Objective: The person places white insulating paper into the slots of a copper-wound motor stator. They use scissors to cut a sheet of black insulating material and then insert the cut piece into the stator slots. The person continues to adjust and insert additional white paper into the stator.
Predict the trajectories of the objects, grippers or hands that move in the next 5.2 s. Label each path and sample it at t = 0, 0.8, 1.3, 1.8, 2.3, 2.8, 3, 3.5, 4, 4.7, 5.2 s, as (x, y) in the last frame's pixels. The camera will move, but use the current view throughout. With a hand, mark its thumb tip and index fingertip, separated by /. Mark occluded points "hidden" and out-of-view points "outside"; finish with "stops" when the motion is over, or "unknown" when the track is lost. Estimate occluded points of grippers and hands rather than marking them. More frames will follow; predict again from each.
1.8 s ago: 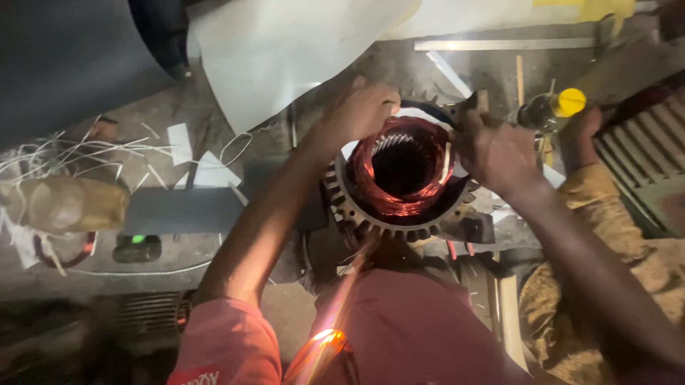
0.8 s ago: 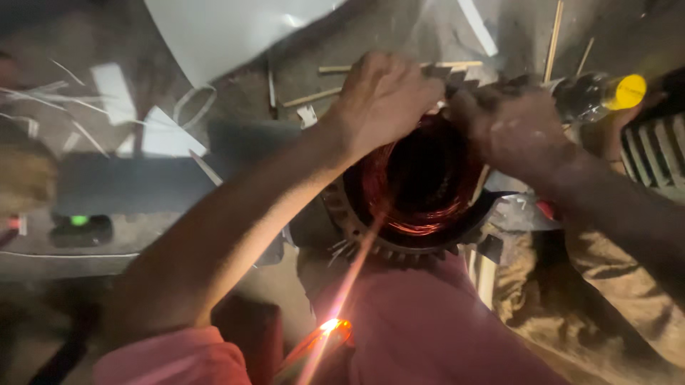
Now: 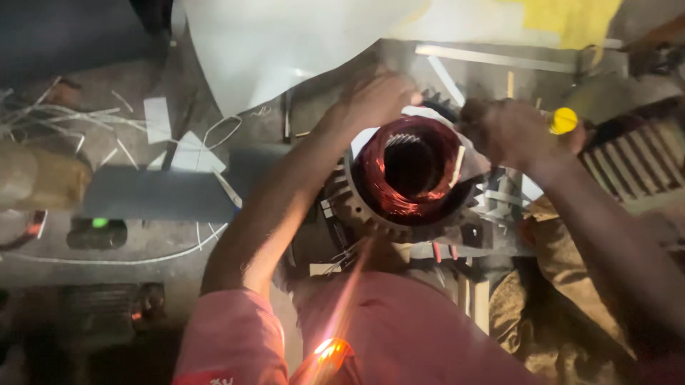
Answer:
copper-wound motor stator: (409, 171) (429, 159) (428, 168) (434, 159) (439, 167) (443, 171) (436, 179) (441, 165) (429, 167) (428, 168) (420, 168)
white insulating paper strip: (417, 112) (455, 108) (460, 118) (427, 102) (421, 120) (430, 128) (433, 132) (459, 114) (430, 116) (427, 108) (442, 130)
left hand: (421, 94)/(416, 100) (451, 101)/(455, 92) (441, 107)/(445, 87) (446, 74)/(444, 73) (473, 89)/(462, 87) (431, 123)/(417, 131) (424, 135)/(407, 136) (425, 105)/(424, 107) (405, 115)/(402, 120) (455, 101)/(447, 100) (437, 113)/(435, 101)
right hand: (464, 127)/(475, 118) (493, 149)/(497, 152) (491, 148)/(499, 148) (458, 116)/(460, 110) (471, 120)/(471, 109) (451, 114)/(437, 99) (453, 133)/(451, 119) (464, 121)/(469, 110) (443, 123)/(449, 113) (497, 159)/(503, 153) (483, 156)/(488, 151)

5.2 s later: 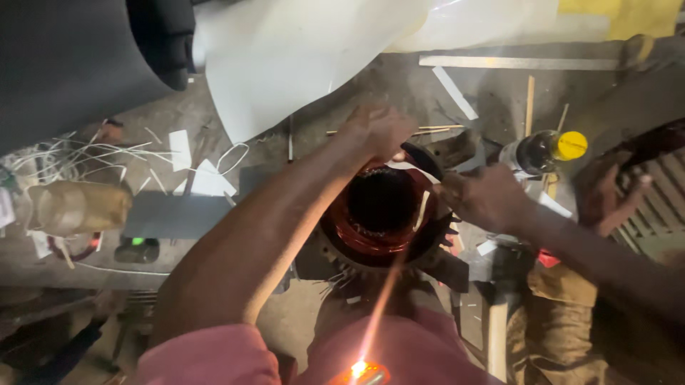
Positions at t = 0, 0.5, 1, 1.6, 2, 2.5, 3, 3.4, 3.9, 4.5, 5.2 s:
copper-wound motor stator: (383, 205) (386, 204) (382, 209) (386, 206) (377, 207) (397, 204) (394, 201) (407, 199) (395, 206) (419, 213) (338, 233)
white insulating paper strip: (407, 168) (504, 165) (461, 104) (536, 178) (548, 243) (527, 288) (491, 98) (518, 105) (482, 112) (505, 120) (430, 114)
red-handled pliers: hidden hidden hidden hidden hidden (310, 270) (310, 270) (282, 273) (255, 275) (237, 272) (237, 272)
left hand: (405, 150)/(405, 136) (395, 156)/(378, 139) (314, 230)/(287, 198) (328, 191)/(320, 159) (356, 143)/(361, 121) (410, 127)/(407, 99) (304, 263)/(302, 255) (331, 267)/(332, 260) (260, 267)/(249, 258) (317, 222)/(295, 197) (362, 164)/(361, 120)
right hand: (443, 198)/(452, 191) (587, 166)/(578, 162) (475, 124)/(467, 128) (564, 206)/(574, 188) (522, 276)/(519, 265) (472, 317)/(460, 326) (503, 139)/(492, 146) (526, 138)/(520, 140) (484, 141)/(484, 139) (503, 171)/(507, 162) (428, 180)/(433, 176)

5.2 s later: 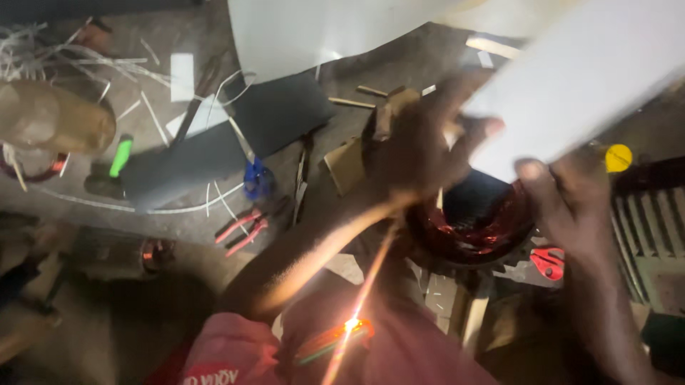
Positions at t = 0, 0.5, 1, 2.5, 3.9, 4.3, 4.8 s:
copper-wound motor stator: (466, 198) (442, 189) (466, 203) (534, 174) (469, 195) (457, 203) (460, 202)
white insulating paper strip: (578, 80) (539, 110) (579, 89) (539, 147) (422, 190) (387, 136) (409, 87)
left hand: (495, 122)/(490, 71) (439, 158)/(446, 134) (484, 160)/(495, 128) (528, 79)/(525, 85) (430, 173)/(437, 130) (420, 171)/(424, 132) (422, 176)/(423, 141)
right hand: (526, 160)/(524, 158) (509, 153)/(523, 134) (518, 146)/(526, 149) (531, 179)/(527, 167) (497, 228)/(489, 207) (482, 211)/(467, 202) (486, 232)/(484, 215)

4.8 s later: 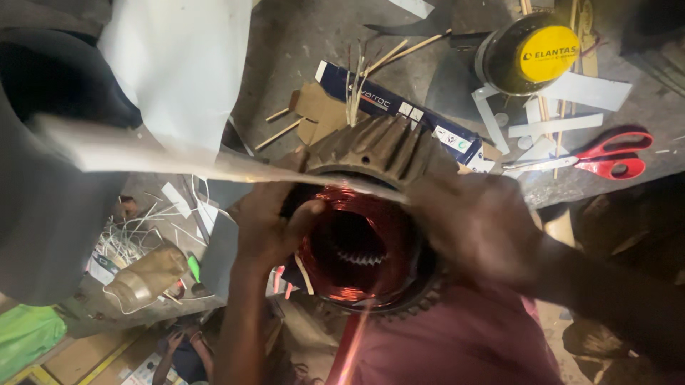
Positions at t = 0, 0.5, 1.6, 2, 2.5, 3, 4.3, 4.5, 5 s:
copper-wound motor stator: (362, 225) (316, 194) (375, 227) (367, 213) (399, 221) (367, 219) (367, 222) (369, 223) (366, 228)
white insulating paper strip: (219, 166) (461, 271) (525, 117) (524, 108) (257, 167) (235, 144) (230, 130) (234, 130) (251, 70)
left hand: (323, 207)/(306, 163) (395, 131)/(453, 112) (379, 172)/(405, 158) (415, 168)/(410, 171) (356, 196)/(367, 112) (326, 163)/(317, 170) (334, 156)/(336, 152) (335, 156)/(339, 154) (337, 148)/(335, 144)
right hand: (431, 220)/(417, 202) (507, 195)/(513, 174) (512, 202)/(524, 183) (511, 207)/(519, 190) (433, 203)/(430, 177) (427, 209)/(420, 188) (441, 201)/(415, 176) (429, 207)/(417, 184) (416, 196)/(415, 175)

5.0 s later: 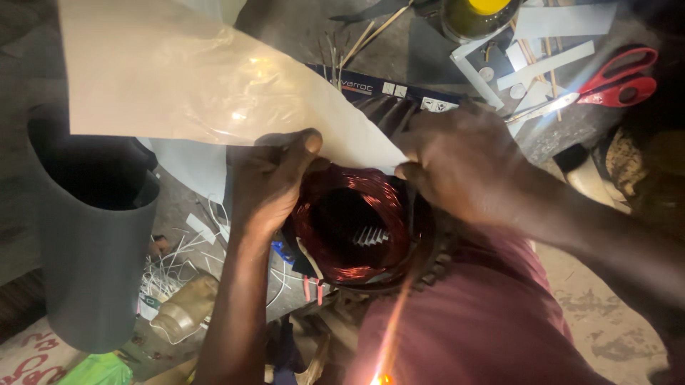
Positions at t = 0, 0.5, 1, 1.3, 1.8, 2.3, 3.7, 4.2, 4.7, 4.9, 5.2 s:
copper-wound motor stator: (359, 214) (361, 212) (358, 203) (359, 203) (369, 204) (373, 195) (361, 198) (363, 198) (377, 185) (379, 180) (371, 179)
white insulating paper strip: (225, 91) (199, 124) (219, 203) (188, 172) (208, 222) (199, 196) (324, 176) (199, 230) (205, 236) (208, 238) (214, 225)
left hand: (318, 144)/(318, 142) (340, 172)/(339, 160) (318, 174)/(307, 146) (306, 219)/(291, 190) (320, 166)/(342, 150) (337, 164)/(347, 157) (289, 191)/(303, 174) (313, 188)/(328, 175) (333, 197)/(332, 197) (340, 200)/(336, 204) (346, 206)/(339, 205)
right hand: (405, 176)/(402, 156) (404, 169)/(399, 156) (420, 176)/(398, 167) (399, 175)/(384, 163) (403, 190)/(386, 118) (398, 175)/(392, 132) (390, 185)/(408, 145) (390, 178)/(405, 136) (403, 199)/(417, 156) (405, 200)/(415, 152) (413, 204)/(417, 151)

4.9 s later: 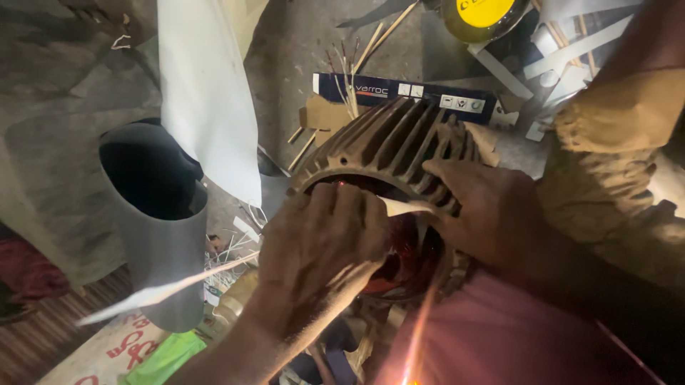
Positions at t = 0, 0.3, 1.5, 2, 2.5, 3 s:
copper-wound motor stator: (391, 198) (385, 193) (386, 208) (381, 216) (380, 221) (401, 174)
white insulating paper strip: (230, 267) (235, 254) (224, 212) (231, 185) (253, 232) (356, 136)
left hand: (352, 221)/(347, 226) (358, 226)/(350, 227) (362, 186)/(355, 189) (353, 174)/(347, 187) (348, 184)/(364, 173) (336, 168)/(337, 166)
right hand: (419, 216)/(428, 166) (430, 218)/(432, 163) (399, 205)/(402, 188) (407, 205)/(393, 180) (394, 177)/(369, 153) (380, 120)/(417, 107)

